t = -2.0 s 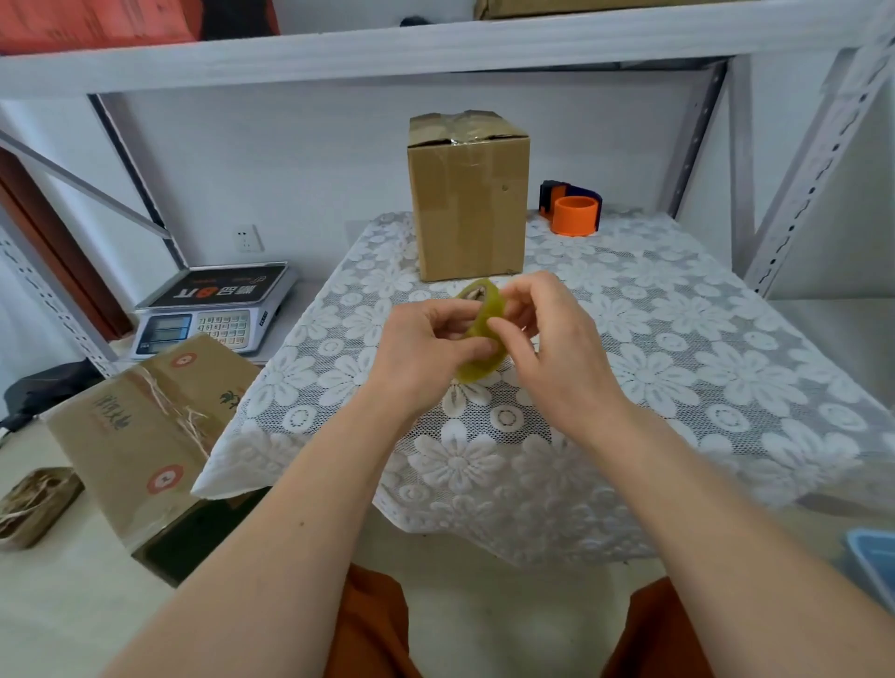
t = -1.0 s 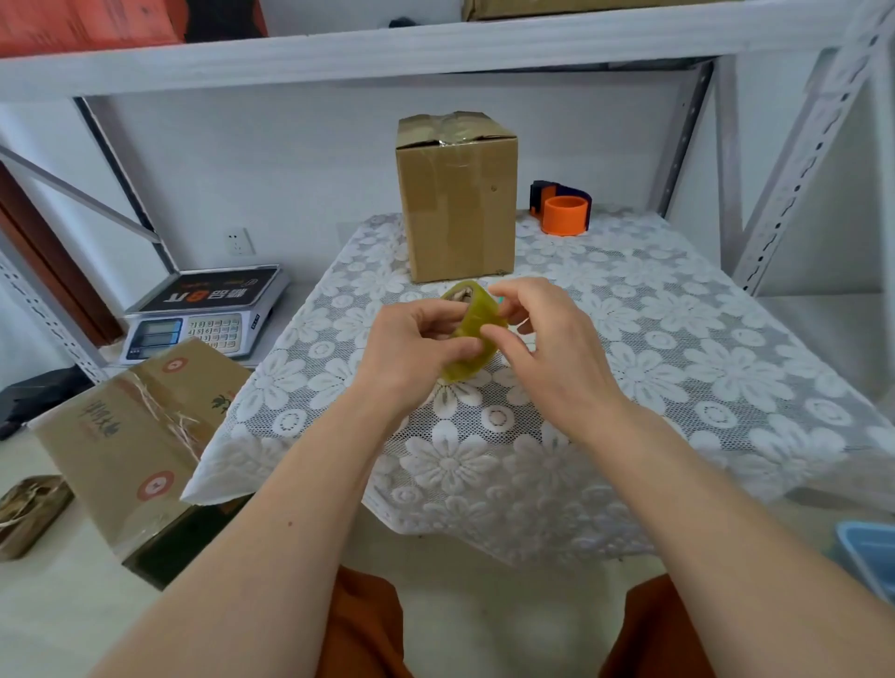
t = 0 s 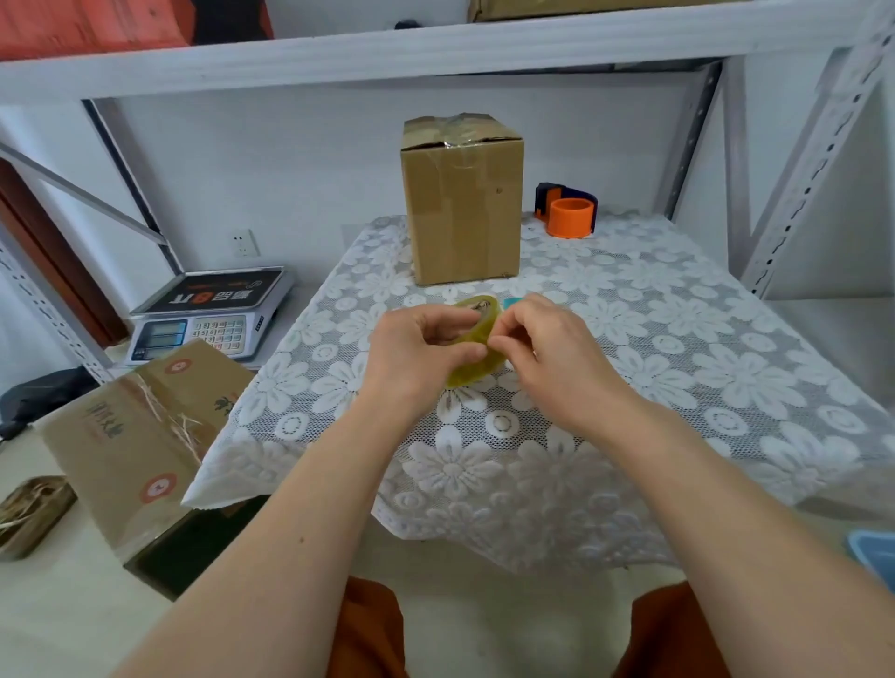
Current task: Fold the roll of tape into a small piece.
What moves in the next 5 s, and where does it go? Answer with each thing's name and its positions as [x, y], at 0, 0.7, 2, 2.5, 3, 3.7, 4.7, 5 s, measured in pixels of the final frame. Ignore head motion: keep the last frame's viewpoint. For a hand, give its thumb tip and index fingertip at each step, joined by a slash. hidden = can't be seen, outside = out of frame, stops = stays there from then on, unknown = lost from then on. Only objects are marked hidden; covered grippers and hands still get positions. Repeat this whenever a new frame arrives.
yellowish tape roll: [474, 340] [472, 332] [470, 319] [477, 315] [466, 316] [465, 315] [481, 332] [483, 334]
left hand: [485, 355]/[484, 313] [467, 328]/[473, 322] [481, 329]/[466, 304] [480, 334]/[471, 301] [477, 328]/[460, 299] [472, 319]/[457, 276] [493, 342]/[475, 274] [490, 330]/[472, 304]
right hand: [492, 335]/[494, 345] [502, 326]/[513, 297] [489, 315]/[488, 271] [506, 302]/[507, 304] [498, 307]/[496, 308] [496, 304]/[494, 309] stops

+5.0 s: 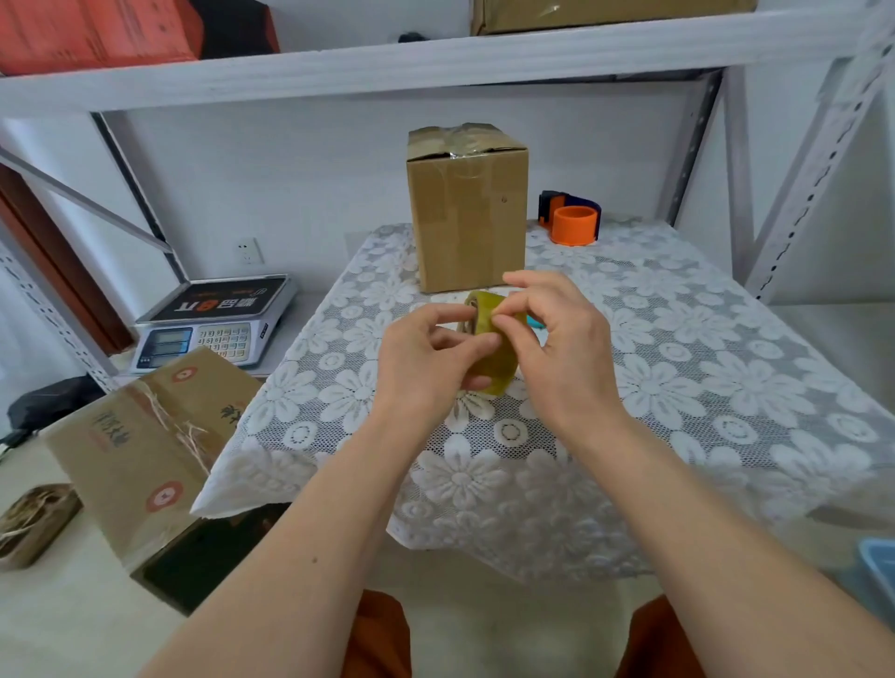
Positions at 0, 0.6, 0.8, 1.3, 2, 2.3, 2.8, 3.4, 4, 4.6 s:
yellowish tape roll: [491, 343] [482, 339] [482, 321] [480, 335] [477, 343] [473, 343] [472, 346] [468, 345] [469, 346] [484, 354]
left hand: [498, 339]/[479, 313] [479, 324]/[480, 315] [477, 315]/[474, 307] [481, 314]/[472, 310] [469, 314]/[463, 316] [457, 317]/[456, 332] [467, 329]/[461, 344] [464, 329]/[418, 318] [405, 298]/[423, 298] [488, 359]/[486, 304]
right hand: [503, 317]/[497, 321] [499, 318]/[483, 311] [502, 315]/[490, 255] [479, 325]/[495, 284] [494, 317]/[496, 317] [487, 322]/[492, 332] [479, 328]/[496, 340] [482, 329]/[511, 328] [465, 341]/[467, 322] [487, 332]/[493, 342]

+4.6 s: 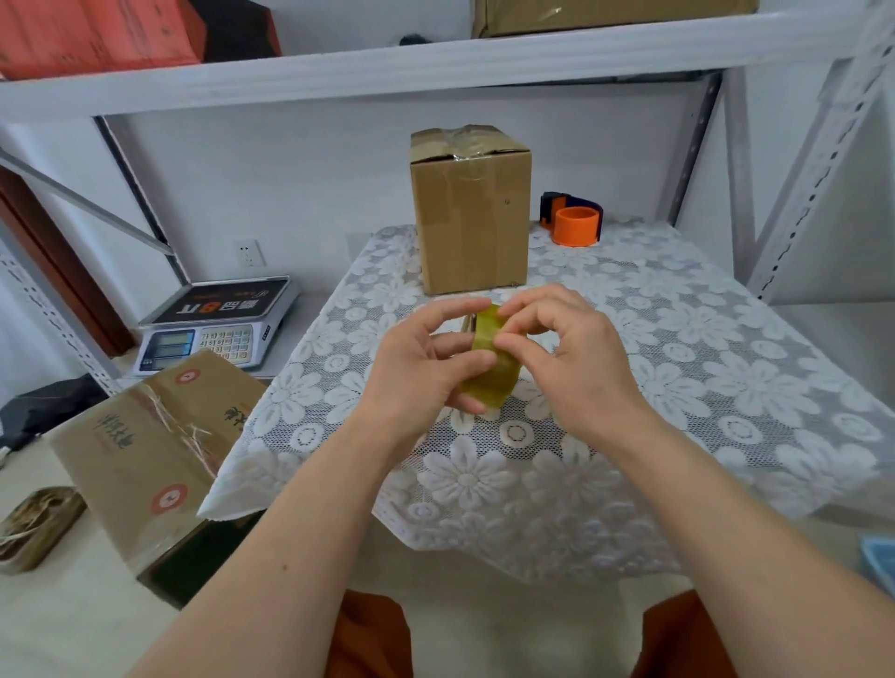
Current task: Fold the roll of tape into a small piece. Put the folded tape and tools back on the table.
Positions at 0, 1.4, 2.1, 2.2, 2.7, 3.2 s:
yellowish tape roll: [491, 355] [619, 233] stops
small teal box cutter: [532, 313] [532, 313] [532, 313] [532, 313] [574, 289] [674, 240]
left hand: [494, 360]/[492, 305] [524, 240]/[530, 216] [510, 229]/[507, 253] [503, 236]/[500, 261] [511, 243]/[503, 275] [559, 243]/[551, 267]
right hand: [493, 334]/[499, 343] [633, 243]/[626, 239] [554, 249]/[569, 261] [528, 276]/[538, 276] [560, 290]/[581, 284] [671, 246]/[686, 242]

